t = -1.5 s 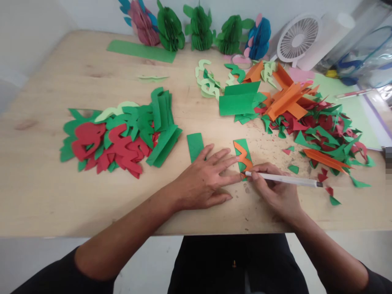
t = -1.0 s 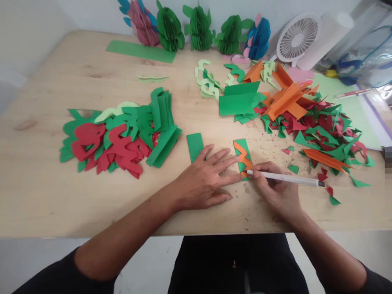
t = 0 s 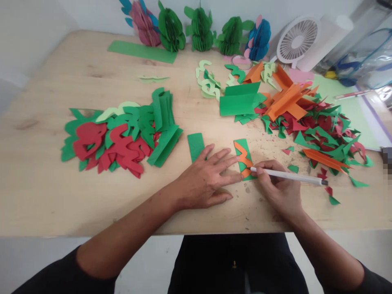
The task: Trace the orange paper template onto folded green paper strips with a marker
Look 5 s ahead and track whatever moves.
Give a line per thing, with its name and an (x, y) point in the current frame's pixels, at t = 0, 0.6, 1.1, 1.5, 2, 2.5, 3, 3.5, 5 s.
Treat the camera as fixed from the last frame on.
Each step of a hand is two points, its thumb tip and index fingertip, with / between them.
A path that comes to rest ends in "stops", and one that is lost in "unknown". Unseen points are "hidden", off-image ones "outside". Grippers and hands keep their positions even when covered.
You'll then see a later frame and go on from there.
white marker: (289, 176) (285, 172) (285, 195) (277, 196) (278, 196) (285, 190) (310, 211) (315, 218) (321, 208)
orange paper template: (244, 159) (244, 159) (244, 159) (244, 159) (243, 161) (252, 170) (273, 182) (274, 187) (278, 181)
folded green paper strip: (244, 159) (244, 159) (244, 159) (244, 159) (244, 159) (244, 159) (243, 161) (219, 134) (187, 110)
left hand: (230, 196)/(243, 179) (230, 196)/(242, 179) (230, 196)/(243, 180) (235, 167)/(235, 162) (238, 159)/(239, 159) (245, 170)/(245, 175) (238, 144)/(240, 143) (216, 113)/(215, 116) (214, 171)/(221, 152)
right hand: (258, 169)/(255, 171) (255, 166)/(252, 167) (263, 178)/(255, 168) (263, 180)/(254, 169) (266, 180)/(258, 170) (265, 177)/(262, 165) (284, 187)/(281, 178) (286, 190)/(282, 181) (288, 179)/(285, 173)

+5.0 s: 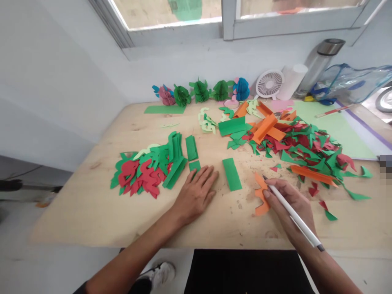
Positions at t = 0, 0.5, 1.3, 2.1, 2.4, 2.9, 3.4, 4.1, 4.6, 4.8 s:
white marker: (295, 215) (286, 208) (273, 197) (249, 192) (252, 192) (249, 194) (249, 195) stops
orange paper template: (262, 194) (256, 190) (247, 185) (235, 181) stops
folded green paper strip: (195, 169) (186, 173) stops
folded green paper strip: (232, 174) (232, 173) (234, 181) stops
left hand: (210, 190)/(216, 173) (231, 196)/(236, 177) (238, 200)/(234, 203) (230, 191)/(230, 191) (230, 190)/(234, 186) stops
right hand: (264, 191)/(264, 186) (258, 187)/(258, 181) (248, 182)/(249, 176) (238, 177)/(237, 174) (238, 175)/(237, 174) (239, 178)/(236, 173) (238, 178)/(235, 174) (237, 180)/(233, 177) stops

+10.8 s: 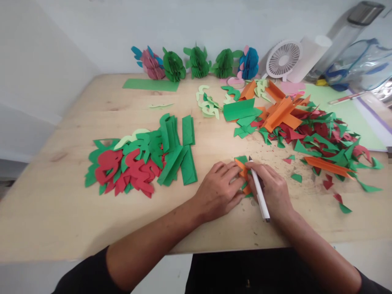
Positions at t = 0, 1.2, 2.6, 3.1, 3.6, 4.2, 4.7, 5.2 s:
white marker: (259, 191) (259, 190) (258, 191) (258, 191) (248, 192) (249, 192) stops
left hand: (244, 192)/(245, 181) (245, 192)/(244, 183) (244, 194)/(243, 178) (244, 193)/(242, 177) (242, 192)/(241, 178) (242, 192)/(240, 178) (241, 190)/(240, 174) (239, 185)/(239, 174)

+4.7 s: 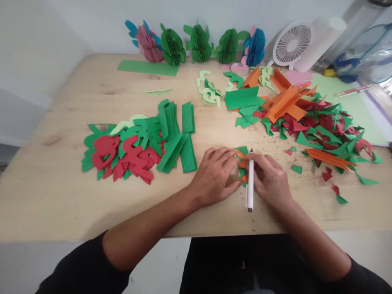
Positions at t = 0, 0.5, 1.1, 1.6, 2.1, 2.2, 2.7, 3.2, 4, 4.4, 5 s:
left hand: (241, 180)/(240, 164) (238, 174)/(239, 164) (230, 170)/(240, 165) (229, 169)/(239, 165) (227, 169)/(235, 165) (227, 169)/(235, 166) (228, 170)/(238, 166) (226, 170)/(239, 168) (228, 170)/(239, 168) (226, 171)/(239, 167) (221, 173)/(237, 168)

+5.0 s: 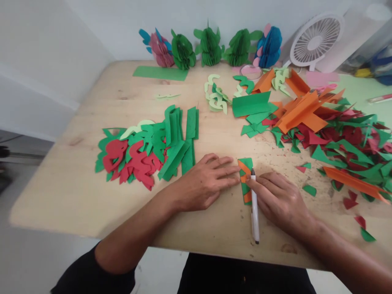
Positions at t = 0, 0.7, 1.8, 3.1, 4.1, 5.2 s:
left hand: (222, 188)/(240, 182) (223, 187)/(240, 182) (224, 187)/(241, 181) (235, 191)/(239, 184) (247, 195)/(242, 185) (242, 200)/(244, 182)

